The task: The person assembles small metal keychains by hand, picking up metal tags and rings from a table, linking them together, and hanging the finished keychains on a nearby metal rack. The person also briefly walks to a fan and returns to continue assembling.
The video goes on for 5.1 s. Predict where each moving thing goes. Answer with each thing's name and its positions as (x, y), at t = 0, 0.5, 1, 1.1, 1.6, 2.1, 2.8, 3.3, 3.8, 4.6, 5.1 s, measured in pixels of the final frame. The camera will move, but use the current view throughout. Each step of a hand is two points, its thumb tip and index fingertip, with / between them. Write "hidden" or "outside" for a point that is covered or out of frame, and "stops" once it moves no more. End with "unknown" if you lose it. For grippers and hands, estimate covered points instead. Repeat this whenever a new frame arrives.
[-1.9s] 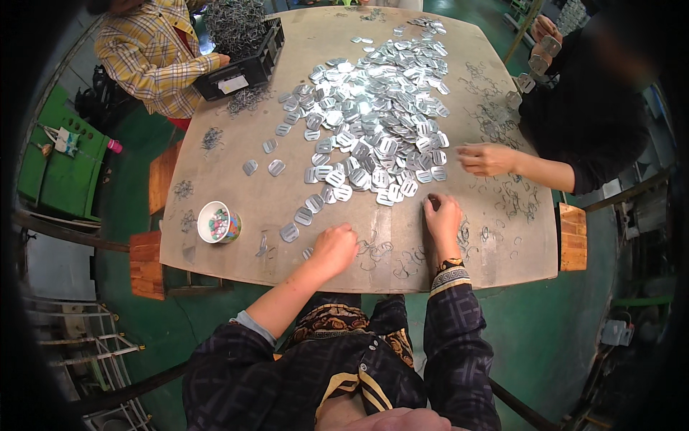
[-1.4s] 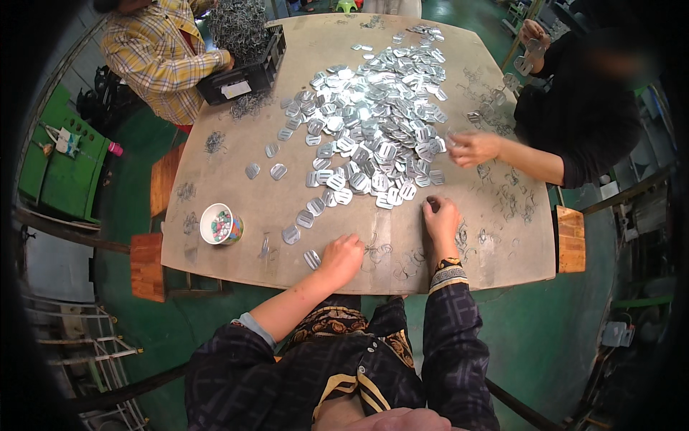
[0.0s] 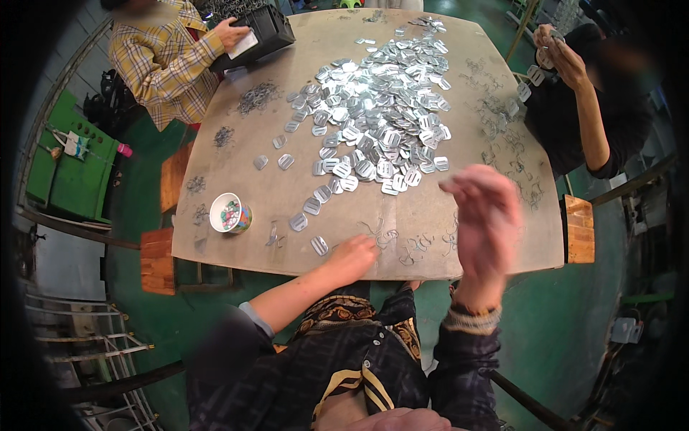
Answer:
chain of metal tags and wire rings: hidden hidden hidden hidden hidden hidden (380, 248) (388, 220) (381, 227) (371, 231) (379, 244)
left hand: (367, 260)/(368, 256) (381, 256)/(380, 251) (388, 251)/(386, 246) (382, 248)/(379, 243) (371, 248)/(369, 243) (376, 251)/(375, 245) (379, 250)/(378, 245) (382, 225)/(379, 221) (372, 227)/(375, 224) (366, 225)/(364, 224) (376, 238)/(375, 236)

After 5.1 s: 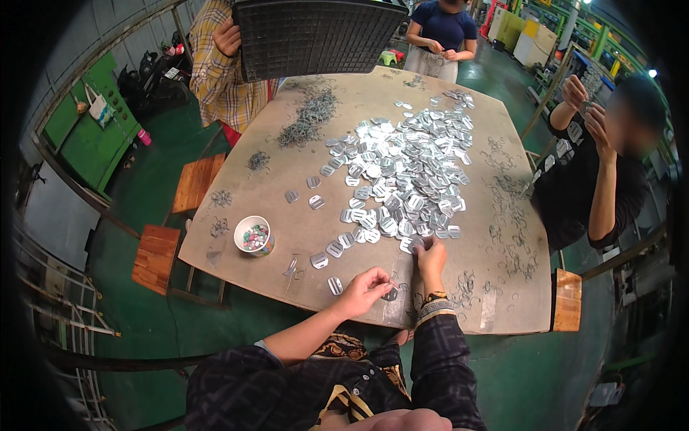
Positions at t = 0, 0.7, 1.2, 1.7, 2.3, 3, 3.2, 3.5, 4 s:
chain of metal tags and wire rings: (390, 293) (404, 278) (439, 279) (451, 295) (420, 289) (397, 282) (394, 280) (383, 272) (366, 281)
left hand: (388, 287)/(387, 285) (403, 281)/(398, 279) (373, 237)/(361, 216) (376, 270)/(380, 265) (395, 275)/(393, 272) (395, 277)/(390, 272) (391, 270)/(389, 266) (381, 262)/(380, 258) (357, 273)/(359, 269)
right hand: (416, 246)/(424, 242) (413, 265)/(416, 261) (447, 272)/(451, 270) (459, 287)/(461, 286) (427, 286)/(435, 272) (405, 279)/(408, 264) (400, 276)/(403, 261) (406, 260)/(409, 250) (394, 261)/(401, 254)

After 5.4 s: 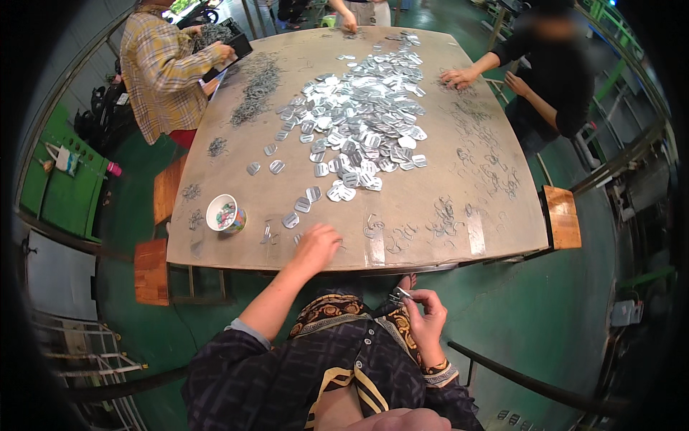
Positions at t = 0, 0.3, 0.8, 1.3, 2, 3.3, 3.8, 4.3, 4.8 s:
chain of metal tags and wire rings: (399, 294) (397, 298) (412, 297) (410, 294) (394, 283) (370, 292) (372, 278) (386, 267) (399, 277)
slotted silver metal tag: hidden hidden hidden hidden hidden (383, 180) (393, 228) (392, 252) (405, 269)
left hand: (336, 246)/(337, 240) (405, 236)/(407, 233) (429, 223)/(427, 223) (428, 219)/(424, 216) (385, 286)/(384, 280) (376, 295)/(376, 289) (377, 279)/(376, 275) (378, 269)/(374, 265) (388, 285)/(387, 280)
right hand: (406, 298)/(410, 296) (405, 303)/(407, 299) (416, 302)/(420, 299) (415, 300)/(420, 298) (397, 288)/(402, 285) (373, 187)/(380, 183) (387, 237)/(388, 217) (392, 264)/(393, 232) (405, 277)/(409, 265)

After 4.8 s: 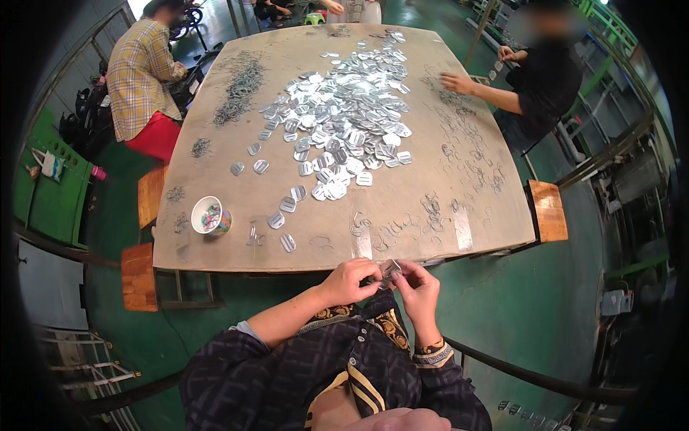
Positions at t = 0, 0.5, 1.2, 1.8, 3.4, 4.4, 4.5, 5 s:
chain of metal tags and wire rings: (388, 275) (403, 276) (402, 285) (385, 277) (369, 293) (374, 280) (374, 275) (370, 258)
slotted silver metal tag: (393, 267) (409, 273) (411, 280) (391, 276) hidden hidden hidden hidden
left hand: (377, 284)/(375, 279) (390, 241)/(392, 237) (411, 222)/(409, 221) (382, 283)/(378, 277) (374, 294)/(374, 289) (379, 281)/(376, 274) (377, 276)/(374, 269) (368, 260)/(366, 253)
right hand: (394, 275)/(397, 263) (409, 281)/(416, 267) (412, 289)/(419, 273) (392, 282)/(402, 264) (356, 204)/(356, 198) (401, 228)/(372, 230) (407, 247)/(374, 248) (367, 274)/(372, 267)

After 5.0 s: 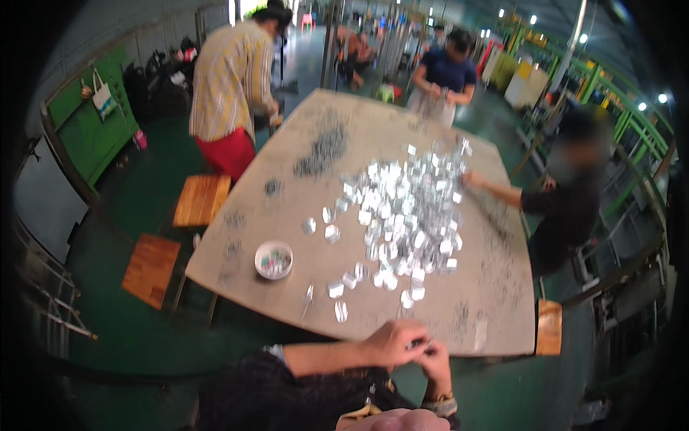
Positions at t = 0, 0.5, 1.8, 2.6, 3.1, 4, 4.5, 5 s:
chain of metal tags and wire rings: (420, 344) (412, 341) (389, 322) (492, 373) (521, 352) (558, 325) (582, 328) (599, 350)
left hand: (423, 345)/(423, 340) (421, 325)/(418, 320) (343, 317)/(340, 302) (455, 304)/(454, 303) (479, 283)/(476, 282) (481, 278)/(478, 278) (585, 324)/(585, 322) (600, 347)/(599, 346)
right hand: (410, 355)/(413, 350) (403, 361)/(403, 351) (413, 341)/(417, 331) (493, 373)/(492, 371) (522, 351)/(521, 350) (558, 327)/(557, 325) (577, 333)/(577, 332) (590, 369)/(589, 370)

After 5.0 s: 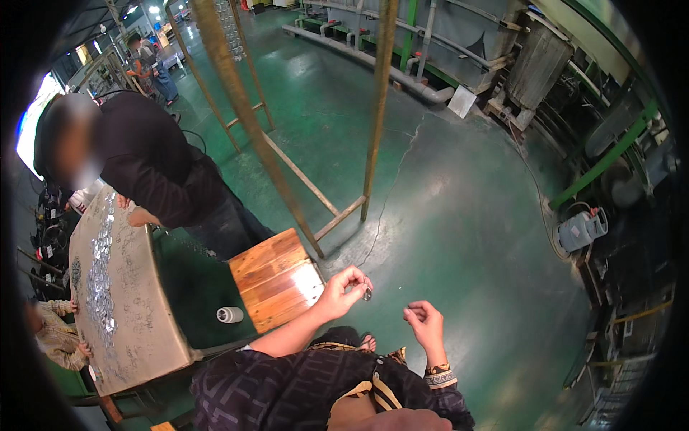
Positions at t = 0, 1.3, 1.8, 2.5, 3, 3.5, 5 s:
chain of metal tags and wire rings: (367, 293) (363, 57) (303, 33) (230, 42) (185, 61) (146, 81) (111, 125)
left hand: (364, 286)/(362, 285) (360, 56)/(359, 57) (300, 33)/(299, 33) (228, 43)/(228, 43) (183, 62)/(183, 62) (144, 82)/(143, 82) (111, 125)/(110, 126)
right hand: (405, 311)/(409, 307) (430, 104)/(430, 105) (383, 95)/(386, 96) (293, 53)/(295, 54) (255, 57)/(256, 57) (209, 71)/(210, 71) (164, 96)/(166, 95)

